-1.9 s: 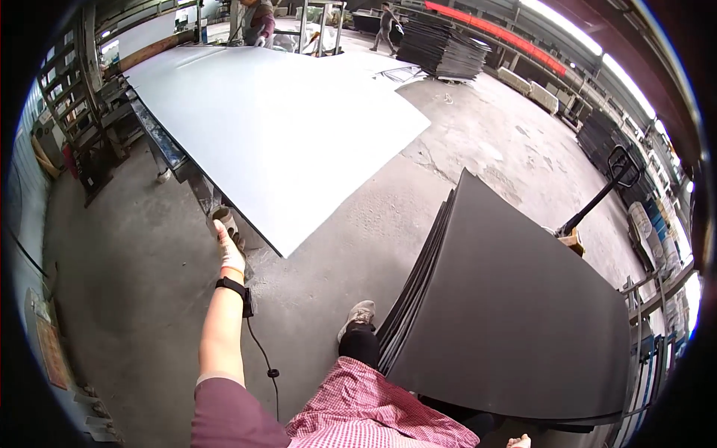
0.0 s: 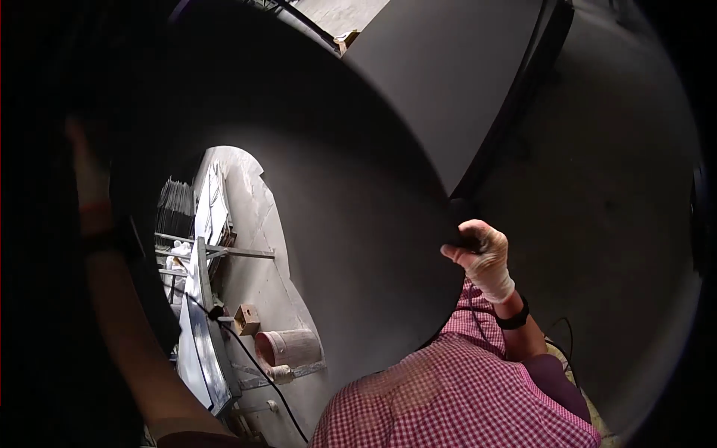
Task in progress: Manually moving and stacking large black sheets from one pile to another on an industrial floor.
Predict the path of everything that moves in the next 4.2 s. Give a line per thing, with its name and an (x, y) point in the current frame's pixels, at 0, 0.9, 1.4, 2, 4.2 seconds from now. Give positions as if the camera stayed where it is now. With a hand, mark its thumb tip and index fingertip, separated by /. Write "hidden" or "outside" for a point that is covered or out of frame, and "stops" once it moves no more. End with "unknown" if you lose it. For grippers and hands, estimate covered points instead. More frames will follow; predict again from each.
large black and white sheet: (336, 190) (398, 163) (382, 143) (383, 131) (287, 152)
large black and white sheet: hidden (190, 335) (190, 335) (190, 335) (425, 167)
left hand: (71, 136)/(86, 115) (318, 365)/(327, 357) (336, 270)/(331, 270) (289, 365)/(303, 353) (270, 150)/(272, 96)
right hand: (447, 249)/(457, 237) (515, 238)/(526, 234) (494, 157)/(501, 162) (493, 148)/(499, 154) (535, 220)/(539, 222)

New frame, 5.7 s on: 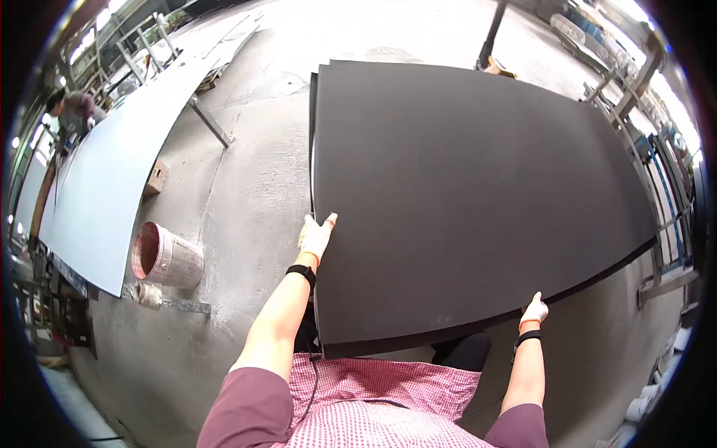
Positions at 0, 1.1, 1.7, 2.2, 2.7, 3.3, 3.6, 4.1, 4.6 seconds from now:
large black and white sheet: (465, 196) (489, 172) (489, 172) (489, 172) (489, 172) hidden hidden hidden hidden
large black and white sheet: (112, 179) (118, 257) (112, 321) (556, 311) (502, 298) (462, 229) (470, 201) (464, 189) (425, 192)
large black and white sheet: hidden hidden (85, 178) (85, 178) (85, 178) (85, 178) (85, 178) (85, 178) (163, 189)
left hand: (335, 215)/(313, 216) (218, 330)/(212, 325) (108, 341)/(121, 298) unknown
right hand: (540, 290)/(532, 298) (205, 335)/(196, 294) outside (511, 414)/(524, 407) (470, 380)/(467, 374) (512, 333)/(503, 331) (524, 298)/(513, 307) (521, 300)/(520, 310) (443, 247)/(449, 249)

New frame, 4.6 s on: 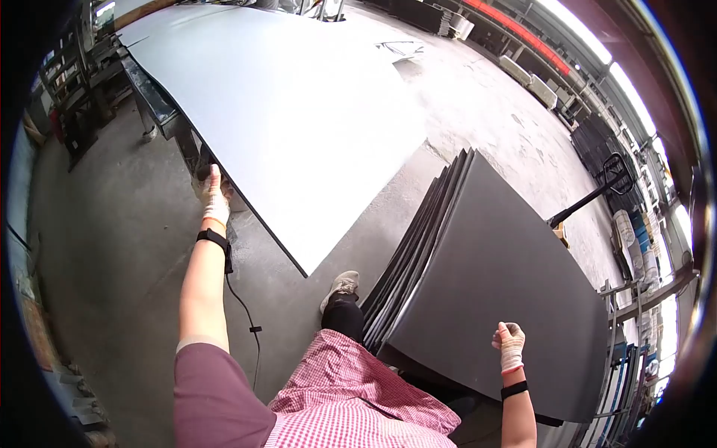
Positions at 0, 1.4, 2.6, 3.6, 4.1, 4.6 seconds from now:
large black and white sheet: (286, 118) (508, 321) (469, 318) (512, 296) stops
right hand: (499, 323)/(500, 326) outside (493, 386)/(484, 392) unknown

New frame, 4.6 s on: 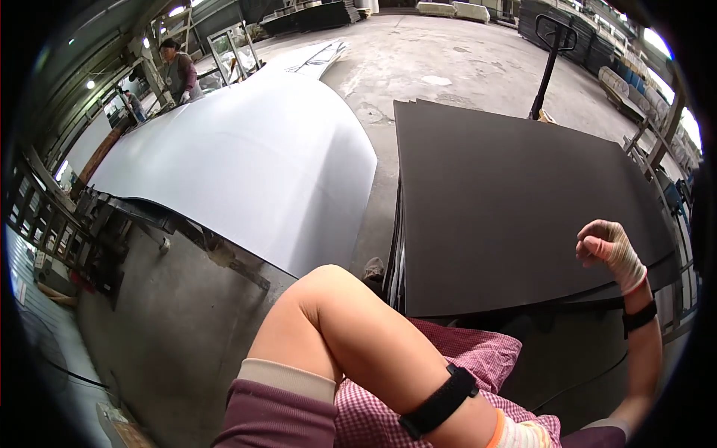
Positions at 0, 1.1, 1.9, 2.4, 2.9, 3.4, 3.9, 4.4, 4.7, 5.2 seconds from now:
large black and white sheet: (252, 168) (281, 159) (552, 147) (501, 247) (493, 239) (516, 209) (522, 200) stops
large black and white sheet: hidden (334, 141) (334, 141) (334, 141) (334, 141) (334, 141) (253, 157) (234, 205) (403, 212) (552, 222)
left hand: outside (225, 220)/(237, 219) (629, 280)/(637, 268) (530, 246)/(533, 219) (293, 231)/(288, 237) (327, 234)/(294, 226) (267, 246)/(261, 250) (386, 310)/(390, 292) (257, 245)/(281, 217) (606, 5)/outside
right hand: (588, 237)/(584, 238) (471, 290)/(469, 285) (432, 269)/(442, 225) (542, 354)/(538, 326) (567, 316)/(562, 316) (563, 298)/(569, 298) (424, 285)/(423, 256) (278, 288)/(265, 261) (405, 266)/(404, 252) (596, 330)/(600, 333)

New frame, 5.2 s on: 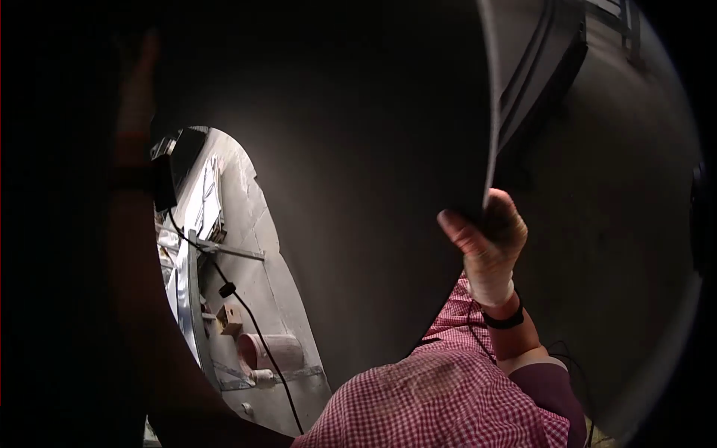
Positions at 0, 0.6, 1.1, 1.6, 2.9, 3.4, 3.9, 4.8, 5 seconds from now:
large black and white sheet: (347, 168) (418, 160) (348, 177) (314, 173) (263, 215) (263, 215) hidden hidden hidden
large black and white sheet: (182, 315) (182, 315) (182, 315) (182, 315) (188, 325) (337, 256) (416, 194) (375, 177) (360, 192)
left hand: (141, 54)/(131, 46) (288, 344)/(252, 337) (317, 322)/(305, 312) (345, 278)/(336, 280) (337, 335)/(314, 316) (106, 278)/(97, 260) (281, 260)/(251, 226) (314, 277)/(307, 280) (319, 272)/(311, 274)
right hand: (450, 217)/(465, 208) (523, 227)/(531, 230) (491, 204)/(495, 204) (423, 262)/(441, 269) (223, 337)/(210, 329) (301, 188)/(292, 161) (526, 172)/(531, 176) (487, 140)/(493, 152) (478, 138)/(496, 148)

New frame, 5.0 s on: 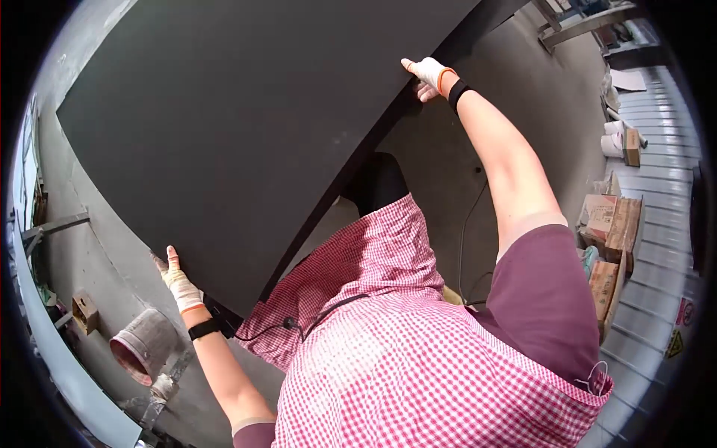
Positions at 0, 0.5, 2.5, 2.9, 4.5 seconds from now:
large black and white sheet: (247, 123) (112, 367) (112, 367) hidden hidden
large black and white sheet: (62, 364) (62, 364) (278, 163) (317, 136) (156, 117)
left hand: (171, 248)/(158, 249) (230, 393)/(218, 390) unknown

